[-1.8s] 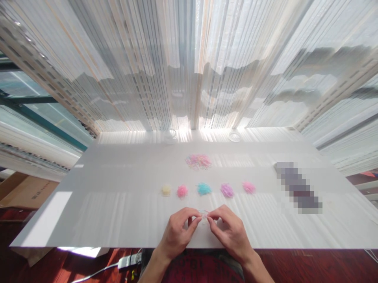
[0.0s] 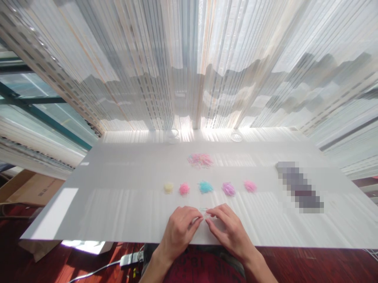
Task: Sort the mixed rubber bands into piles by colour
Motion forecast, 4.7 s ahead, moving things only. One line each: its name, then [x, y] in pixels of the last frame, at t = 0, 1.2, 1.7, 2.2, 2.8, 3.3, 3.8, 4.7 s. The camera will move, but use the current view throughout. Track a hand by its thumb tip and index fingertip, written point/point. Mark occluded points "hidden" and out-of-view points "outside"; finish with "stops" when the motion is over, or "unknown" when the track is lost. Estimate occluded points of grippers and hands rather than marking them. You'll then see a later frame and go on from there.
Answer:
light pink rubber band: hidden hidden [207, 214] [259, 186] [257, 185] hidden hidden hidden
right hand: [210, 219]/[206, 214] [210, 217]/[205, 216] [210, 215]/[207, 216] [259, 187]/[259, 188] [261, 186]/[258, 186] [215, 216]/[211, 215] [212, 211]/[210, 214] [210, 214]/[206, 212]

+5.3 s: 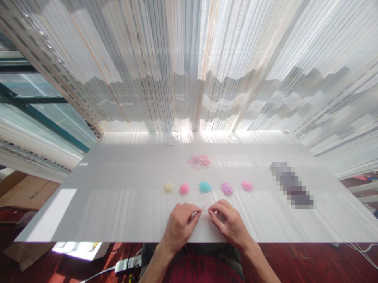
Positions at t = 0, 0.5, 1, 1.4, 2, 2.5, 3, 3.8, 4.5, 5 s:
purple rubber band: [208, 209] [231, 188] hidden hidden hidden hidden hidden hidden hidden hidden
yellow rubber band: hidden hidden hidden hidden hidden hidden hidden [202, 214] [161, 186] [165, 191]
left hand: [200, 213]/[202, 214] [200, 214]/[201, 215] [199, 213]/[202, 213] [199, 213]/[201, 214] [201, 217]/[204, 212] [201, 215]/[203, 216] [201, 214]/[202, 217] [201, 214]/[202, 217] [158, 187]/[160, 187] [160, 196]/[162, 192]
right hand: [211, 211]/[209, 215] [233, 189]/[233, 190] [222, 205]/[219, 202] [210, 214]/[207, 215] stops

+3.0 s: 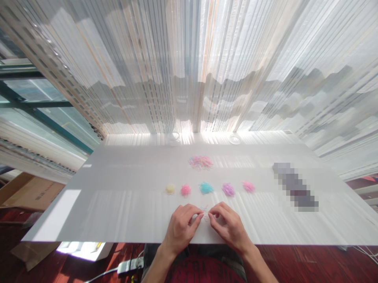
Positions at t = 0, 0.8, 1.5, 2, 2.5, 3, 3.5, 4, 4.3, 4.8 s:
yellow rubber band: hidden [204, 215] [163, 187] [166, 192] [164, 189] [164, 188] [165, 185] hidden hidden hidden
left hand: [202, 215]/[203, 218] [202, 215]/[203, 218] [160, 188]/[161, 188] [162, 197]/[163, 193] [162, 194]/[162, 189] [162, 192]/[162, 188] [161, 190]/[163, 184] [162, 190]/[162, 181] [195, 211]/[198, 206] [201, 209]/[202, 210]
right hand: [211, 214]/[210, 218] [210, 215]/[208, 218] [211, 215]/[208, 217] [211, 214]/[208, 218] [211, 213]/[209, 218] [212, 213]/[209, 216] [216, 207]/[213, 211] [216, 207]/[213, 209] [216, 207]/[211, 206] [214, 207]/[210, 205]

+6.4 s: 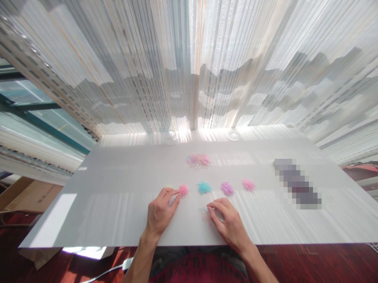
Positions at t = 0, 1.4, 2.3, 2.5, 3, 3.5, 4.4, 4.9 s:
left hand: [179, 195]/[180, 193] [196, 207]/[198, 209] [194, 204]/[196, 205] [194, 205]/[197, 206] [200, 209]/[202, 210] stops
right hand: [211, 208]/[207, 209] [210, 208]/[206, 208] [206, 215]/[201, 214] [208, 213]/[204, 213] [209, 210]/[206, 211] [209, 211]/[206, 212] stops

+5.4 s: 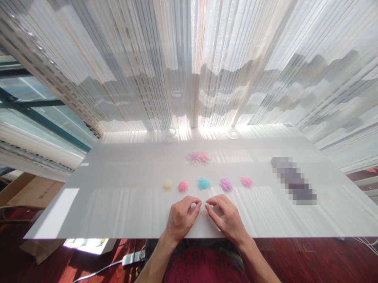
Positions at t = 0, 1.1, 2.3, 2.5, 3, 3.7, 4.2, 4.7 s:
teal rubber band: [202, 203] [207, 189] hidden hidden hidden hidden hidden hidden
left hand: [199, 203]/[201, 205] [204, 190]/[206, 192] [199, 213]/[201, 213] [199, 211]/[201, 213] [198, 209]/[200, 210] [202, 210]/[205, 211] stops
right hand: [208, 205]/[207, 205] [218, 196]/[214, 197] [210, 211]/[207, 209] [209, 210]/[208, 212] [208, 211]/[206, 207] [209, 210]/[206, 208] [210, 209]/[207, 210] [210, 210]/[207, 211]

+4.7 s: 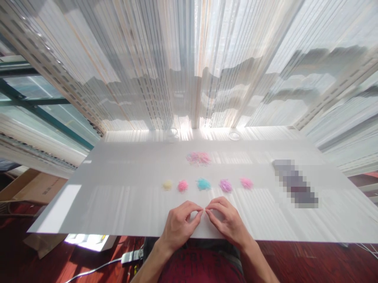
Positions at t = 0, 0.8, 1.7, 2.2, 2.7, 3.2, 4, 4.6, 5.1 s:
yellow rubber band: [203, 209] [163, 185] [162, 186] [165, 188] [165, 188] [165, 188] [164, 185] hidden hidden
left hand: [200, 212]/[204, 213] [159, 187]/[162, 187] [160, 194]/[160, 188] [162, 191]/[162, 188] [162, 191]/[162, 188] [162, 191]/[162, 187] [160, 190]/[161, 185] [199, 211]/[202, 210] [198, 208]/[201, 209]

